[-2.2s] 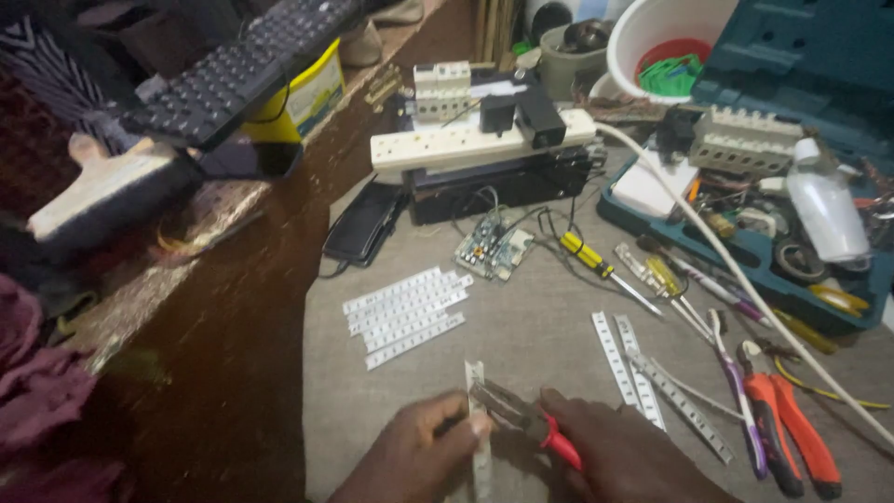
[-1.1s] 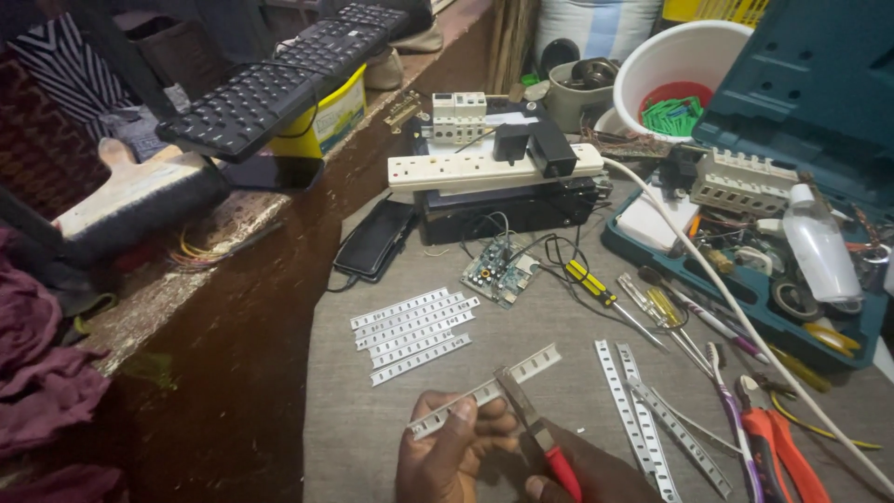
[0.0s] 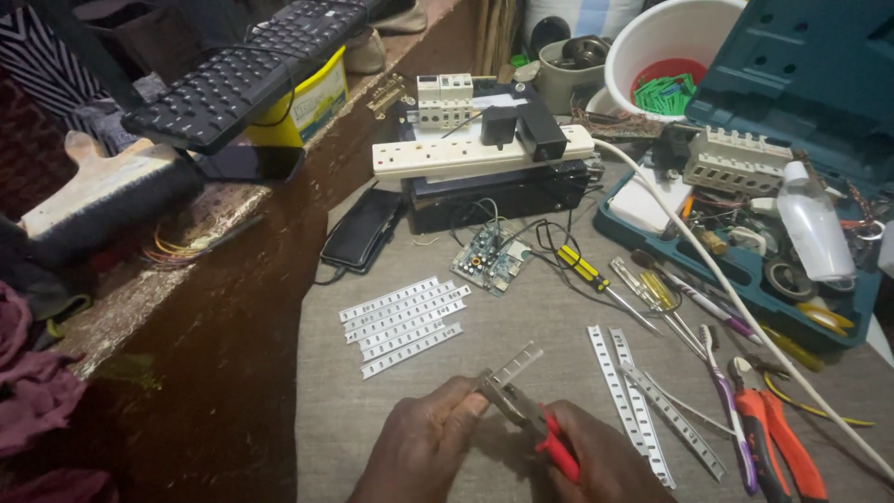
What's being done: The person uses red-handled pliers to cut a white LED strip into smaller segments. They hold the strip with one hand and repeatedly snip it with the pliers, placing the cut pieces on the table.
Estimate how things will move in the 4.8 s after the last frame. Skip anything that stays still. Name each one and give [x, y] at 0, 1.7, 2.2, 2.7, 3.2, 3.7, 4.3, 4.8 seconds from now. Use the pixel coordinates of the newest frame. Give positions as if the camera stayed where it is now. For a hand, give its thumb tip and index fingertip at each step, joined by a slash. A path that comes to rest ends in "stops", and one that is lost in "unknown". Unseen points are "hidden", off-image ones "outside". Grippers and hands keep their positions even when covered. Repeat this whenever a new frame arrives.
red-handled pliers: [535, 422] [520, 430] [508, 413] [505, 408] [514, 395] [532, 407] [552, 420] [534, 451]
white LED strip: [492, 383] [409, 335] [415, 336] [421, 337] [420, 341] [408, 377] [438, 341] [473, 338]
bunch of white LED strips: [404, 319] [404, 319] [404, 319] [404, 319] [404, 319] [404, 319] [404, 319] [467, 314]
left hand: [481, 399]/[499, 405] [397, 348]/[384, 325] [381, 359]/[382, 346] [392, 376]/[394, 365] [390, 370]/[390, 360] [385, 394]/[393, 394] [410, 370]/[415, 367] [459, 363]/[463, 322]

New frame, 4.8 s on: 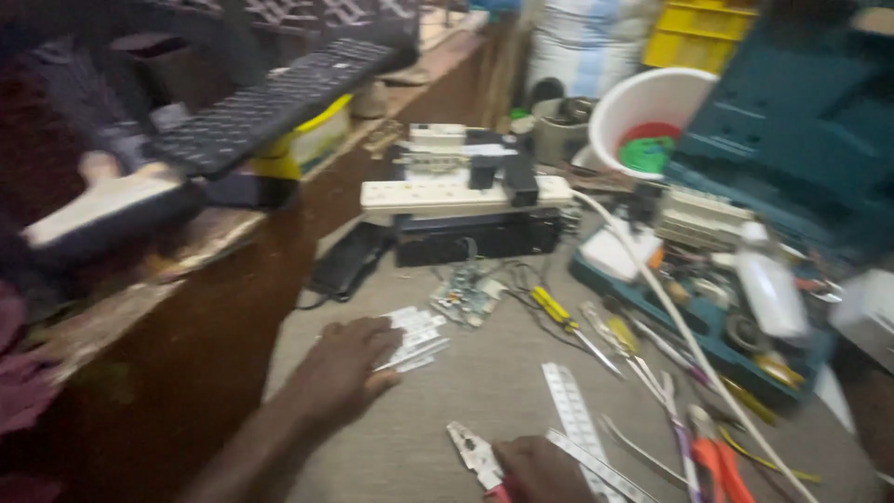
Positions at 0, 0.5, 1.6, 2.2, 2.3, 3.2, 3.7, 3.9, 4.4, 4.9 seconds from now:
red-handled pliers: [485, 468] [508, 432] [527, 441] [524, 458] [521, 458] [591, 478] [560, 476] [514, 497] outside outside
white LED strip: [415, 355] [369, 324] [320, 328] stops
white LED strip: [601, 468] [601, 468] [601, 468] [636, 428] [577, 404] [447, 498] [426, 500] outside outside outside
bunch of white LED strips: [409, 331] [356, 305] [318, 303] stops
left hand: [398, 380]/[403, 339] [349, 349]/[353, 323] [411, 385]/[412, 360] [585, 412]/[574, 431] [554, 405]/[548, 437] [428, 466]/[399, 486] outside outside outside outside
right hand: [495, 486]/[505, 470] [531, 478]/[522, 438] outside/[576, 462] outside/[585, 470] outside/[588, 487] outside outside outside outside outside

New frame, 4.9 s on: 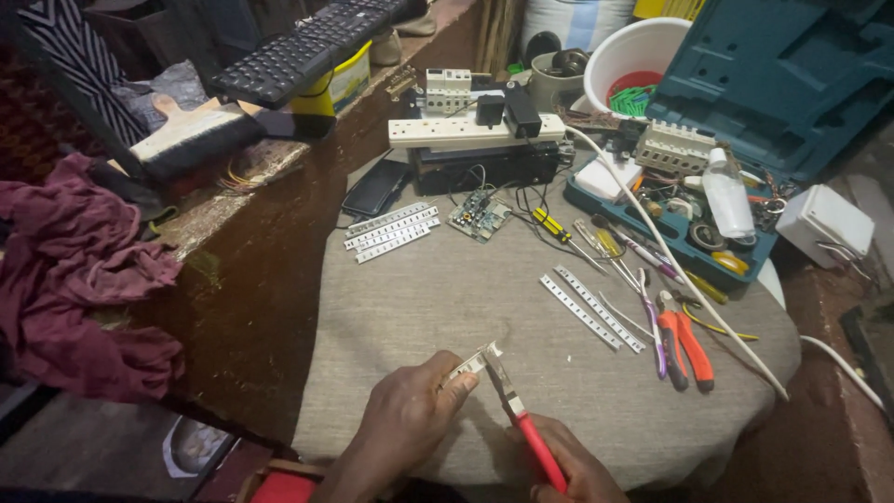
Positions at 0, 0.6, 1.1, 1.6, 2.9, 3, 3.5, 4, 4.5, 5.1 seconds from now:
red-handled pliers: [520, 415] [523, 407] [527, 396] [520, 396] [521, 392] [520, 390] [538, 393] [522, 432] [529, 416] [546, 384]
white LED strip: [469, 365] [471, 363] [475, 354] [473, 353] [463, 355] [464, 353] [477, 349] [447, 339] [462, 365] [492, 347]
left hand: [472, 379]/[459, 383] [471, 377]/[458, 399] [477, 357]/[470, 387] [472, 359]/[455, 383] [467, 367]/[439, 388] [469, 368]/[436, 386] [467, 361]/[474, 376] [434, 325]/[433, 327] [461, 352]/[451, 362] [478, 351]/[485, 340]
right hand: [537, 494]/[514, 426] [536, 457]/[523, 406] [531, 433]/[534, 418] [523, 429]/[524, 415] [531, 430]/[532, 427] [528, 431]/[523, 419] [535, 433]/[530, 426] [511, 475]/[503, 428] [516, 459]/[513, 457] [553, 438]/[538, 397]

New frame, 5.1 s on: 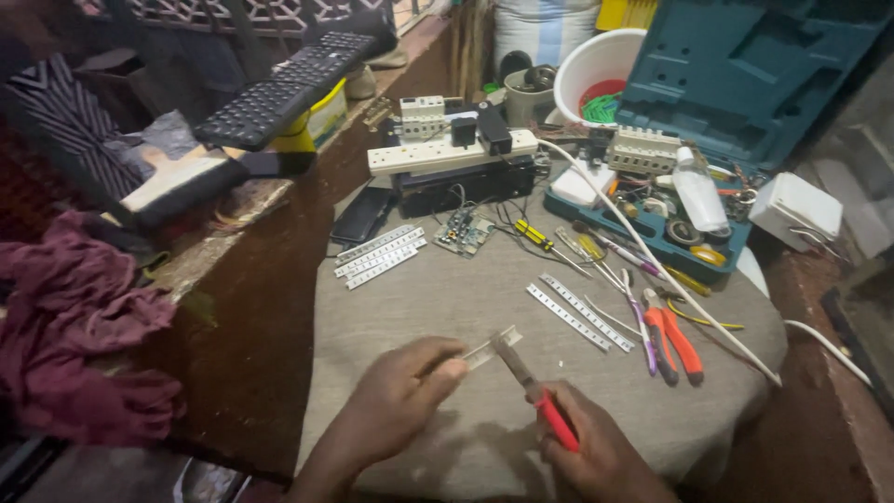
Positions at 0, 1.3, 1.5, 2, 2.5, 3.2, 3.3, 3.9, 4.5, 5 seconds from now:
red-handled pliers: [536, 391] [510, 384] [508, 382] [519, 384] [525, 383] [516, 381] [517, 381] [529, 378] [519, 387] [533, 380]
white LED strip: [475, 359] [461, 356] [458, 353] [461, 357] [463, 359] [461, 358] [461, 357] [453, 386] [451, 370] [443, 358]
left hand: [461, 364]/[469, 354] [461, 368]/[448, 389] [458, 364]/[449, 379] [464, 369]/[476, 384] [464, 372]/[474, 394] [461, 373]/[451, 388] [462, 372]/[448, 393] [454, 373]/[490, 382] [446, 368]/[471, 393] [439, 353]/[459, 368]
right hand: [548, 444]/[530, 405] [515, 408]/[521, 401] [515, 407]/[517, 393] [526, 429]/[505, 384] [539, 425]/[510, 371] [521, 409]/[528, 413] [521, 406]/[525, 407] [540, 430]/[521, 412] [526, 436]/[526, 432] [539, 423]/[528, 419]

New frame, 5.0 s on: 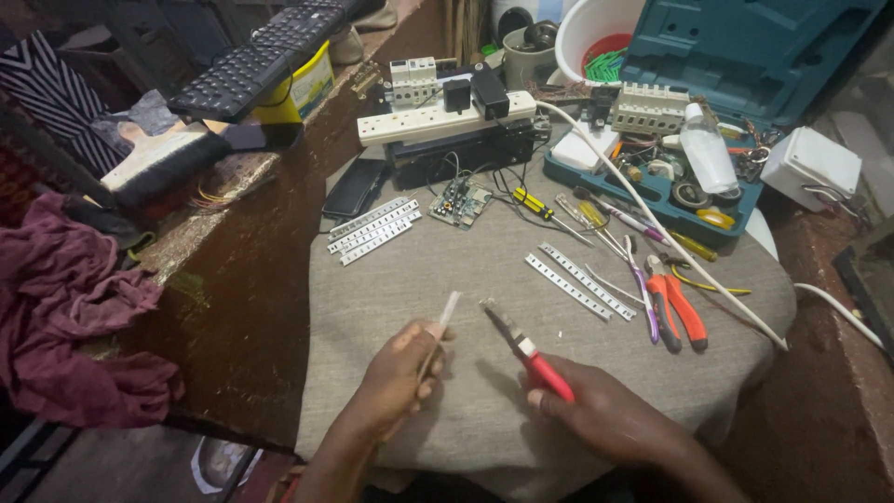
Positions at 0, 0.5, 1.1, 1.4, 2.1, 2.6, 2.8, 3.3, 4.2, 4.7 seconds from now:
red-handled pliers: [529, 352] [572, 342] [624, 348] [628, 349] [555, 344] [533, 357] [524, 371] [516, 361] [524, 359] [506, 346]
white LED strip: [437, 333] [407, 243] [389, 258] stops
white LED strip: [568, 286] [568, 286] [581, 289] [559, 288] [470, 290] [466, 313] [457, 313] [452, 329] [459, 341] [449, 325]
left hand: [431, 328]/[454, 342] [404, 257]/[403, 240] [543, 284]/[555, 262] [526, 285]/[521, 305] [451, 312]/[447, 343] [452, 335]/[473, 346] [444, 334]/[461, 350] [443, 347]/[450, 369] [453, 356]/[437, 382] [448, 328]/[435, 375]
right hand: [536, 395]/[525, 391] [559, 370]/[549, 342] [603, 363]/[597, 332] [608, 360]/[601, 333] [563, 402]/[548, 349] [558, 420]/[521, 383] [557, 440]/[510, 387] [561, 424]/[519, 399] [531, 392]/[522, 368] [507, 368]/[507, 361]

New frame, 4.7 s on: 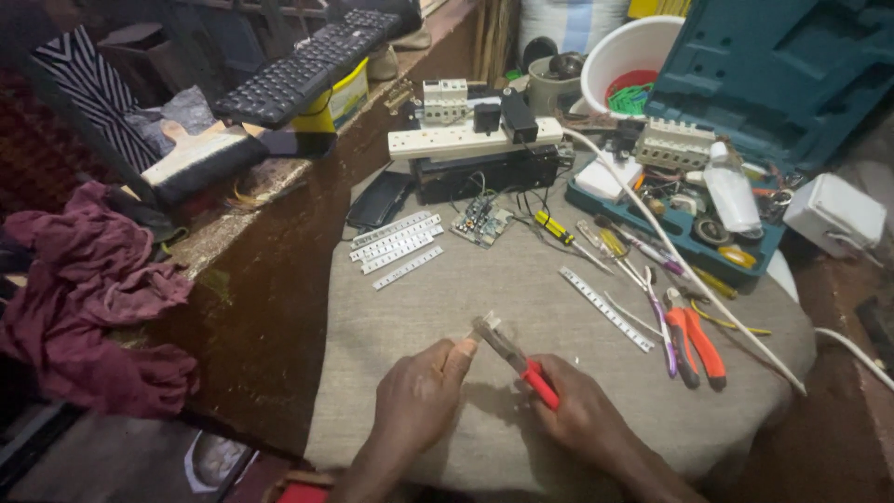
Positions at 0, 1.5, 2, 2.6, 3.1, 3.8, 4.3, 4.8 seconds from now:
red-handled pliers: [522, 365] [526, 376] [535, 384] [537, 376] [535, 375] [528, 374] [560, 391] [519, 411]
white LED strip: [472, 340] [483, 339] [476, 355] [473, 357] [471, 356] [467, 358] [436, 347] [450, 329]
left hand: [469, 342]/[453, 388] [474, 354]/[479, 373] [465, 373]/[477, 385] [459, 376]/[464, 390] [460, 371]/[467, 390] [458, 375]/[451, 396] [436, 346]/[460, 342] [446, 325]/[439, 321]
right hand: [523, 388]/[522, 380] [532, 396]/[527, 388] [557, 426]/[531, 367] [559, 416]/[546, 410] [562, 417]/[539, 406] [540, 399]/[534, 396] [559, 430]/[542, 396] [515, 451]/[497, 449]

